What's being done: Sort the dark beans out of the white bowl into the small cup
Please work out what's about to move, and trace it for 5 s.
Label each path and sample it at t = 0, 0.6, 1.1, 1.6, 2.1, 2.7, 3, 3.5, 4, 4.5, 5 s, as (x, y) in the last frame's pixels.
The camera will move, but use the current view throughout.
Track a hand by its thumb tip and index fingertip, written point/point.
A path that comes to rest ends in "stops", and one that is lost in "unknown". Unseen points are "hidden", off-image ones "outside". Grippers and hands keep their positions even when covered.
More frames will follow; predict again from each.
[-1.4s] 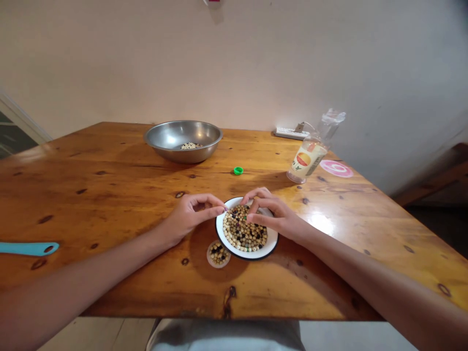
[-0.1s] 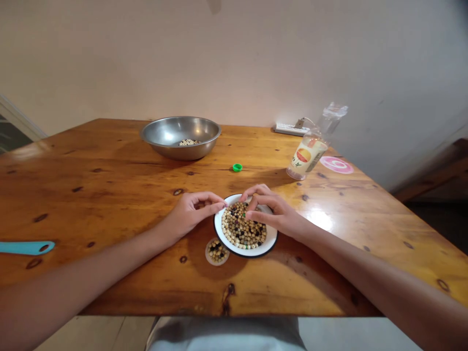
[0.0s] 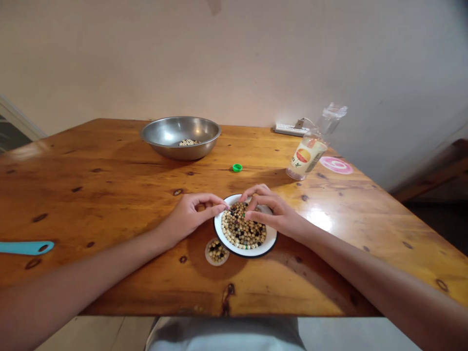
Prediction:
small dark bean: (227, 207) (236, 216) (236, 216) hidden hidden hidden hidden hidden hidden hidden hidden
left hand: (227, 209)/(227, 210) (234, 218)/(234, 218) (233, 218)/(232, 220) (224, 209)/(223, 213) (221, 215)/(221, 217) (215, 257)/(214, 255) (217, 255)/(216, 256) (216, 255)/(217, 256) (214, 249)/(215, 254) (215, 248)/(215, 258) (215, 243)/(220, 245)
right hand: (244, 215)/(250, 221) (240, 216)/(240, 216) (241, 219)/(244, 220) (243, 211)/(241, 216) (242, 215)/(244, 218) (255, 202)/(256, 207) stops

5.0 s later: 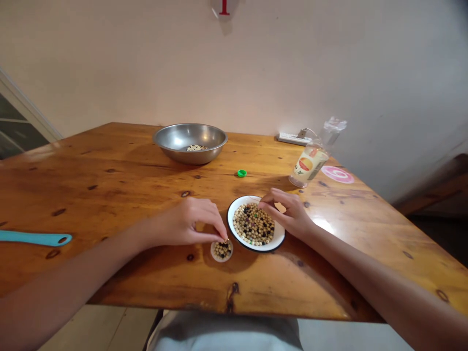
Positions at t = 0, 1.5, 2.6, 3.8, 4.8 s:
small dark bean: (226, 241) (225, 204) (237, 197) (234, 199) (234, 205)
left hand: (223, 241)/(227, 243) (230, 205)/(223, 205) (241, 199)/(235, 197) (238, 201)/(232, 197) (237, 209)/(233, 205)
right hand: (260, 204)/(261, 211) (253, 210)/(252, 215) (253, 204)/(255, 214) (255, 212)/(260, 219) (252, 214)/(254, 219)

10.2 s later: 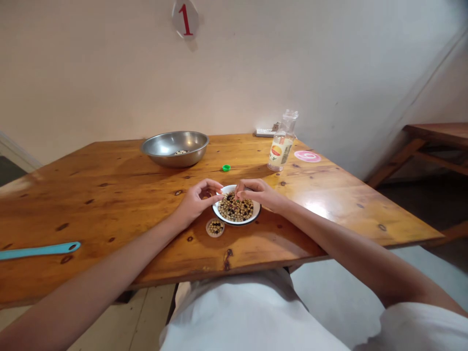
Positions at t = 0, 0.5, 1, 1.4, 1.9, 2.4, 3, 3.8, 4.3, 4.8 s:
left hand: (226, 198)/(221, 191) (225, 197)/(221, 188) (225, 199)/(220, 188) (225, 198)/(221, 191) (226, 199)/(223, 197) (226, 200)/(228, 197) (228, 200)/(232, 197) (218, 188)/(220, 188) (228, 200)/(228, 199) (214, 231)/(215, 231)
right hand: (238, 196)/(241, 201) (237, 195)/(241, 201) (238, 196)/(243, 201) (236, 195)/(240, 201) (233, 198)/(235, 202) (232, 197)/(233, 203) (232, 199)/(234, 202) (234, 195)/(235, 202) (233, 199)/(232, 203) (235, 194)/(235, 200)

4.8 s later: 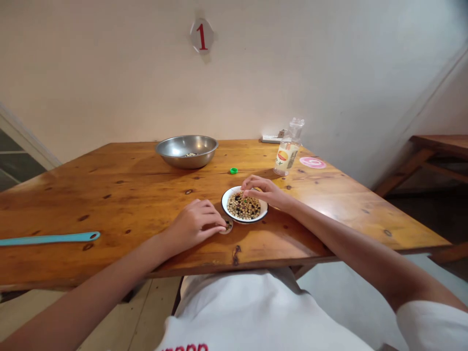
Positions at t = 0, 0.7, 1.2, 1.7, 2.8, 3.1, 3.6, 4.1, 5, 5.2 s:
small dark bean: hidden hidden (230, 175) (233, 183) (233, 185) (237, 193) stops
left hand: (224, 226)/(224, 226) (227, 225)/(232, 231) (233, 179)/(230, 177) (235, 186)/(233, 184) (235, 186)/(233, 184) (235, 193)/(236, 192) (236, 195)/(236, 196) (240, 197)/(236, 200) (239, 196)/(234, 201) (236, 193)/(232, 200)
right hand: (245, 193)/(244, 198) (244, 191)/(244, 198) (245, 186)/(247, 196) (246, 188)/(251, 198) (247, 189)/(251, 197) (246, 187)/(251, 196) (242, 187)/(242, 195) (257, 193)/(243, 184) (241, 195)/(238, 195) (245, 190)/(243, 191)

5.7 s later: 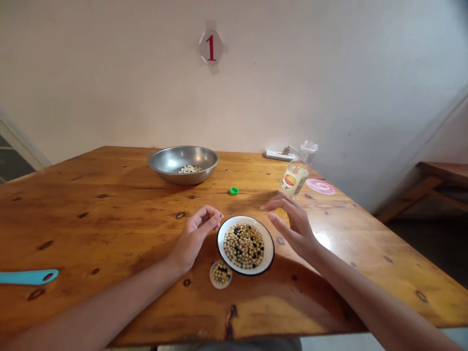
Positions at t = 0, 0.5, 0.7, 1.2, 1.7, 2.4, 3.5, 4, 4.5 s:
left hand: (222, 216)/(219, 224) (238, 236)/(233, 241) (235, 236)/(230, 242) (222, 228)/(219, 233) (223, 276)/(225, 280) (229, 277)/(227, 281) (231, 230)/(229, 227) (229, 228)/(230, 226) (228, 225)/(229, 226)
right hand: (270, 214)/(264, 214) (243, 240)/(243, 241) (245, 238)/(249, 242) (263, 216)/(265, 223) (266, 215)/(268, 222) (263, 215)/(265, 221) (256, 236)/(261, 245) stops

